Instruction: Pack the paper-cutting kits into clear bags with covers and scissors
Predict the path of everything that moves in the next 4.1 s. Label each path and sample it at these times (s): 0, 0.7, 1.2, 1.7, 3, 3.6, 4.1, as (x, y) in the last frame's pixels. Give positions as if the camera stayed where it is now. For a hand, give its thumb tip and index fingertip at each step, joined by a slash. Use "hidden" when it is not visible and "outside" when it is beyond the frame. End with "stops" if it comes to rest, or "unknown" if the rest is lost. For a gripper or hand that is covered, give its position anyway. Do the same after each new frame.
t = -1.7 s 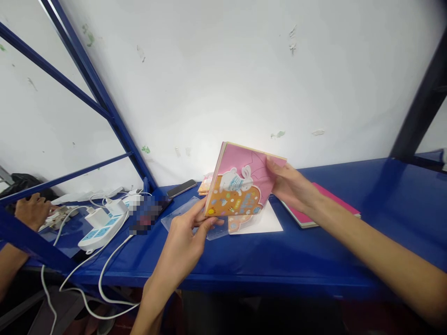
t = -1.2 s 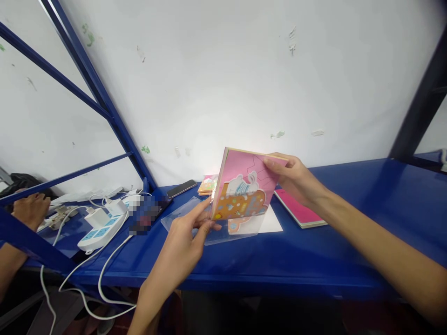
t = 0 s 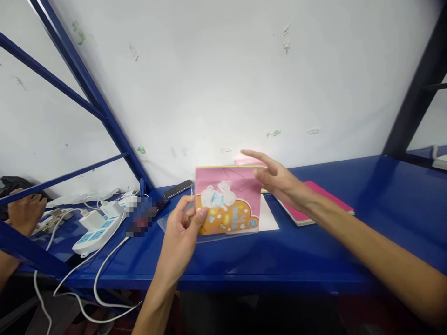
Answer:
light pink paper kit in clear bag: (228, 200) (214, 236) (207, 252) (203, 231) (212, 229) stops
pink scissors: hidden (218, 197) (218, 197) hidden (204, 199) (208, 213) (209, 212)
left hand: (212, 207)/(207, 200) (199, 221)/(201, 204) (182, 240)/(173, 242) (188, 222)/(186, 218) (193, 202)/(188, 215) (193, 202)/(191, 213) (191, 202)/(191, 212)
right hand: (250, 178)/(239, 158) (258, 174)/(233, 201) (230, 196)/(224, 193) (206, 198)/(204, 193) (206, 194)/(196, 195) (207, 202)/(204, 204) (210, 197)/(208, 202)

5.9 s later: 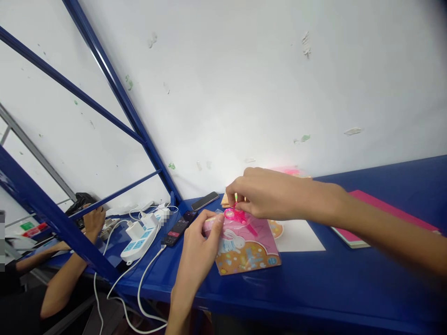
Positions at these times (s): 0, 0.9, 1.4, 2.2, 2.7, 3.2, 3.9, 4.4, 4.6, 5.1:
pink scissors: (241, 220) (234, 224) (234, 226) (244, 265) (244, 265) (243, 264) (245, 263) (244, 263) (244, 263) (245, 259)
left hand: (222, 215)/(223, 224) (227, 222)/(224, 219) (226, 222)/(224, 219) (223, 228)/(224, 222) (227, 229)/(226, 222) (223, 226)/(225, 223) (225, 225)/(225, 223) (224, 225)/(225, 224) (228, 224)/(224, 225) (227, 223)/(227, 226)
right hand: (244, 203)/(241, 212) (243, 209)/(238, 213) (244, 215)/(241, 219) (249, 215)/(241, 217) (258, 210)/(255, 215) (273, 219)/(259, 213) (275, 219)/(265, 213) unknown

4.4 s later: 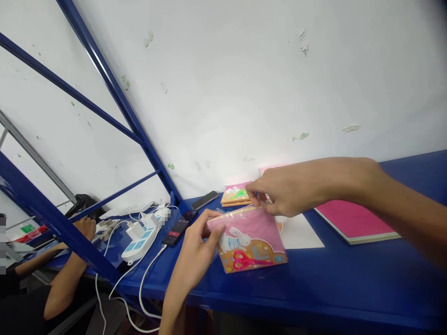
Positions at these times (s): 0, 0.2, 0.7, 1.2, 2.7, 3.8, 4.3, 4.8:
left hand: (226, 222)/(226, 221) (230, 221)/(226, 222) (229, 220)/(229, 223) (227, 221)/(228, 222) (232, 226)/(233, 212) (231, 220)/(217, 228) (231, 221)/(221, 233) (235, 222)/(222, 210)

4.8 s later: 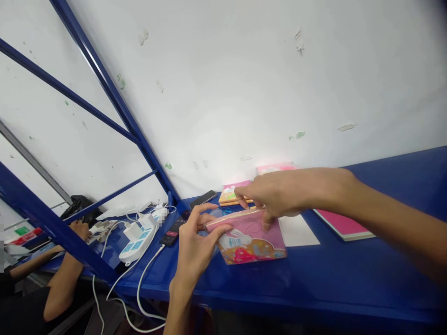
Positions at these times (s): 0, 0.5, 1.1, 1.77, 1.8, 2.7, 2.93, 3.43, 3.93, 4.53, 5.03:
light pink paper kit in clear bag: (251, 237) (251, 237) (243, 237) (247, 239) (247, 239) (280, 164) (279, 168) stops
pink scissors: (248, 255) (248, 255) (242, 258) (247, 259) (248, 258) (265, 169) (266, 172) (266, 171) hidden hidden hidden
magenta-topped paper stack: (346, 223) (346, 223) (346, 223) (346, 223) (346, 223) (346, 223) (346, 223) (346, 223) (362, 216) (369, 219) (368, 220)
left hand: (231, 223)/(218, 211) (230, 224)/(226, 219) (222, 222)/(220, 218) (226, 225)/(221, 214) (222, 222)/(218, 210) (215, 215)/(221, 216) (221, 219)/(225, 221) (269, 247)/(264, 220) (267, 242)/(269, 221) (264, 237)/(265, 218) (264, 237)/(264, 217)
right hand: (267, 224)/(252, 209) (249, 221)/(255, 218) (291, 199)/(283, 191) (259, 225)/(267, 217) (259, 222)/(268, 213) (289, 157)/(305, 161) (289, 162)/(306, 171) (310, 152)/(327, 159) (330, 198)/(337, 193) (340, 209)/(354, 201) (340, 209)/(349, 201)

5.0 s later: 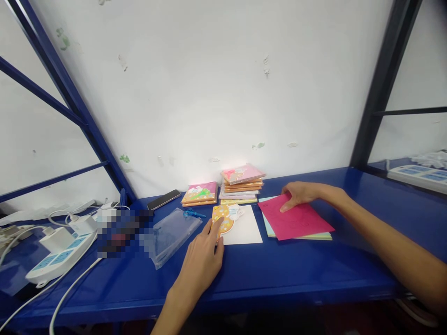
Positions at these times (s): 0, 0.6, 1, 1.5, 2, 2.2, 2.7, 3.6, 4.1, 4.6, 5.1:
magenta-topped paper stack: (295, 219) (294, 218) (294, 220) (295, 223) (274, 227) (269, 233) (254, 232) (247, 228) (224, 213) (228, 215) (228, 219)
orange and white rabbit cover: (237, 224) (236, 224) (237, 224) (238, 226) (234, 227) (241, 224) (237, 218) (236, 214) (238, 209) (243, 213) (244, 218)
left hand: (219, 238)/(223, 218) (220, 238)/(223, 220) (219, 235)/(220, 215) (219, 232)/(223, 214) (224, 232)/(229, 216) (232, 236)/(235, 218) (233, 227)/(236, 221) (205, 219)/(218, 216) (213, 218)/(206, 205) (221, 220)/(214, 210) (231, 229)/(216, 212)
right hand: (281, 211)/(288, 204) (280, 212)/(287, 201) (280, 210)/(281, 199) (279, 205)/(284, 207) (263, 208)/(264, 208) (258, 209)/(257, 203) (252, 205)/(248, 199) (246, 206)/(240, 207) (243, 226)/(231, 213) (246, 233)/(235, 217) (239, 224)/(234, 219)

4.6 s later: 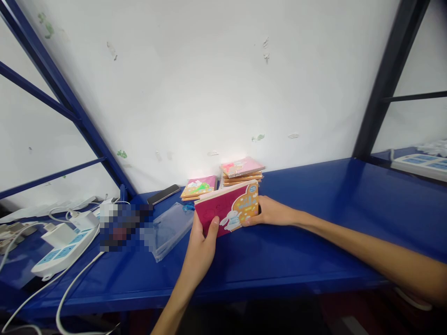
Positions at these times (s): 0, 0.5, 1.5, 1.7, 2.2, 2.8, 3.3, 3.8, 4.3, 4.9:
magenta-topped paper stack: (225, 209) (225, 213) (90, 205) (132, 206) (184, 210) (183, 212) (184, 216) (184, 219) (190, 226) (195, 235)
orange and white rabbit cover: (242, 207) (243, 211) (131, 193) (161, 198) (202, 207) (201, 211) (198, 217) (198, 222) (203, 232) (207, 241)
clear plastic bag: (169, 230) (169, 230) (167, 253) (191, 250) (245, 243) (243, 253) (243, 259) (243, 258) (247, 258) (253, 260)
left hand: (219, 214)/(213, 204) (230, 223)/(214, 206) (114, 206)/(82, 193) (142, 206)/(122, 192) (186, 212)/(173, 196) (185, 211)/(173, 197) (186, 215)/(177, 204) (188, 219)/(180, 205) (194, 225)/(190, 214) (199, 233)/(198, 220)
right hand: (245, 227)/(234, 211) (237, 218)/(233, 213) (191, 226)/(207, 224) (217, 222)/(217, 215) (236, 212)/(228, 220) (230, 248)/(223, 229) (229, 254)/(224, 239) (229, 254)/(227, 239) (230, 241)/(231, 229) (231, 244)/(233, 226)

